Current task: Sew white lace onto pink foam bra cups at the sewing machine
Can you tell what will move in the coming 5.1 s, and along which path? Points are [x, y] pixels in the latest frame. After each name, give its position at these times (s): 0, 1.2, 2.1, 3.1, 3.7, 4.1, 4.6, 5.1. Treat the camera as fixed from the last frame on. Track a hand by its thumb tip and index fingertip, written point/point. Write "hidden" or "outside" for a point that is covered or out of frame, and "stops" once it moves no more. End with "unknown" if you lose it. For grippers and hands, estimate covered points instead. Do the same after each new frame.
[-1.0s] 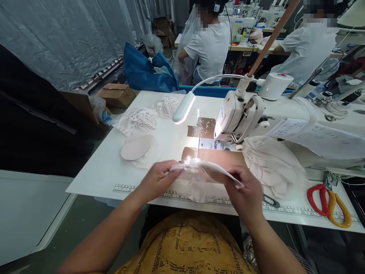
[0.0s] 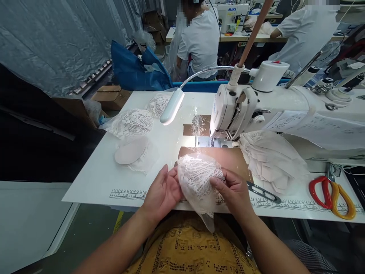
pink foam bra cup with white lace: [200, 180] [197, 195] [184, 167] [196, 145] [196, 142] [195, 142] [199, 170] [200, 169]
left hand: [172, 165]/[188, 166] [197, 184]/[199, 184] [174, 145]/[172, 150] [212, 152]/[214, 150] [208, 147]/[211, 146] [200, 145]/[207, 139] [202, 157]/[211, 155] [206, 154]/[211, 148]
right hand: [211, 179]/[214, 187] [200, 179]/[205, 187] [220, 168]/[219, 165] [219, 156]/[212, 152] [224, 159]/[212, 153] [224, 160]/[212, 153] [222, 158]/[212, 153] [221, 157]/[214, 155]

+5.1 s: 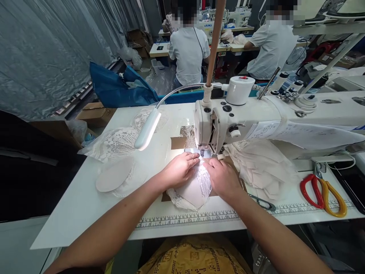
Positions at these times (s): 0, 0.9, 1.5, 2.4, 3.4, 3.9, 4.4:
pink foam bra cup with white lace: [191, 185] [184, 172] [185, 173] [184, 173] [182, 159] [181, 154] [181, 154]
left hand: [195, 169]/[201, 161] [194, 173]/[192, 178] [197, 177]/[197, 178] [197, 177]/[203, 171] [191, 164]/[201, 161] [190, 159]/[201, 158] [189, 157]/[200, 155]
right hand: [212, 169]/[205, 167] [214, 171]/[206, 169] [220, 187]/[208, 186] [219, 184]/[206, 182] [213, 171]/[203, 169] [211, 168]/[201, 162] [213, 167]/[200, 162]

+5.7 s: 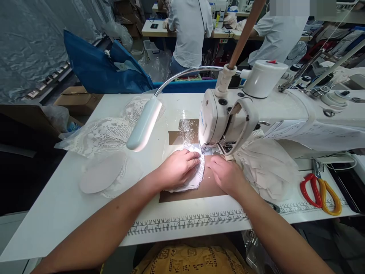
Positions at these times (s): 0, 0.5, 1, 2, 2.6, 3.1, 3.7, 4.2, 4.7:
pink foam bra cup with white lace: [186, 167] [185, 167] [186, 159] [185, 152] stops
left hand: [197, 167]/[202, 163] [198, 167]/[203, 160] [198, 165]/[204, 159] [197, 170]/[203, 162] [198, 168]/[204, 161] [196, 171]/[196, 170] [196, 167]/[190, 171] stops
right hand: [217, 168]/[209, 170] [213, 167]/[203, 165] [211, 165]/[202, 159] [214, 163]/[204, 157] [213, 165]/[204, 157] [214, 169]/[202, 165] [213, 173]/[202, 173] stops

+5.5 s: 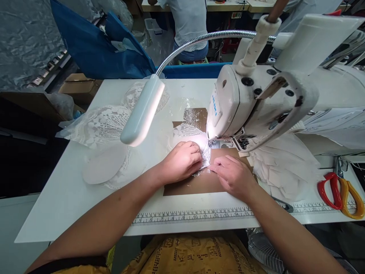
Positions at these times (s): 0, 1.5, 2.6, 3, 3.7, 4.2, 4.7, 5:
pink foam bra cup with white lace: [191, 146] [190, 147] [190, 146] [190, 146] [188, 144] [190, 144] [189, 143] [187, 138]
left hand: [203, 163]/[199, 164] [204, 161]/[201, 163] [207, 155]/[204, 156] [202, 160]/[209, 154] [204, 155]/[206, 146] [205, 166]/[208, 163] [204, 163]/[210, 156] [205, 157]/[209, 149]
right hand: [222, 169]/[210, 172] [221, 169]/[210, 169] [220, 168]/[210, 168] [220, 168]/[210, 168] [224, 159]/[210, 149] [220, 162]/[208, 157] [220, 162]/[209, 155] [221, 160]/[209, 152]

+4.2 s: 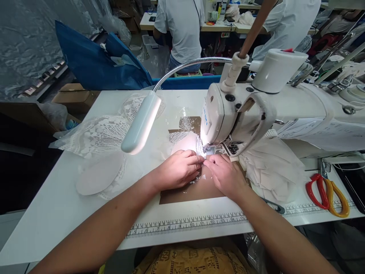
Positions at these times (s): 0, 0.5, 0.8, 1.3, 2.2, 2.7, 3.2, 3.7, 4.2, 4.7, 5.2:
pink foam bra cup with white lace: [186, 151] [185, 150] [183, 145] [167, 145] [169, 132] stops
pink foam bra cup with white lace: [99, 175] [99, 175] [99, 175] [99, 175] [177, 219] [197, 180] [197, 182] [188, 177] [186, 174] [186, 174] [185, 170]
left hand: [200, 172]/[204, 170] [200, 169]/[205, 162] [200, 163]/[204, 155] [191, 153]/[193, 144] [174, 209]/[171, 199] [193, 161]/[195, 159] [204, 174]/[206, 161] [197, 167]/[204, 155] [202, 176]/[205, 165] [201, 175]/[206, 164] [201, 170]/[207, 168]
right hand: [215, 168]/[204, 163] [215, 168]/[205, 162] [216, 166]/[204, 159] [213, 166]/[205, 161] [217, 170]/[210, 167] [209, 179]/[211, 184] [209, 171]/[206, 163] [210, 166]/[206, 160] [219, 164]/[209, 160] [216, 166]/[207, 163] [217, 166]/[206, 163]

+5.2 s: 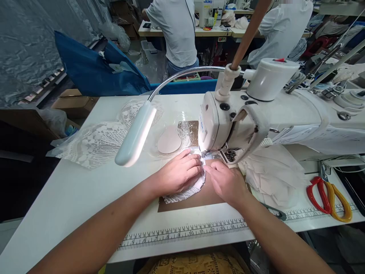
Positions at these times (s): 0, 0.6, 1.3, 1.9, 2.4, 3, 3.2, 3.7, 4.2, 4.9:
pink foam bra cup with white lace: [184, 177] [183, 177] [186, 170] [183, 161] [183, 162] [184, 160] [184, 159] [184, 160] [184, 158] [180, 152]
left hand: [200, 177]/[205, 173] [198, 177]/[206, 169] [196, 169]/[206, 163] [193, 167]/[200, 160] [192, 175]/[202, 170] [199, 177]/[202, 161] [201, 175]/[202, 158] [201, 174]/[202, 159] [198, 170]/[203, 162] [196, 163]/[201, 157]
right hand: [215, 172]/[205, 168] [214, 172]/[204, 167] [215, 170]/[204, 163] [214, 169]/[203, 161] [214, 173]/[202, 166] [214, 168]/[204, 159] [216, 170]/[205, 162] [214, 178]/[203, 175] [215, 175]/[204, 170] [216, 170]/[204, 163]

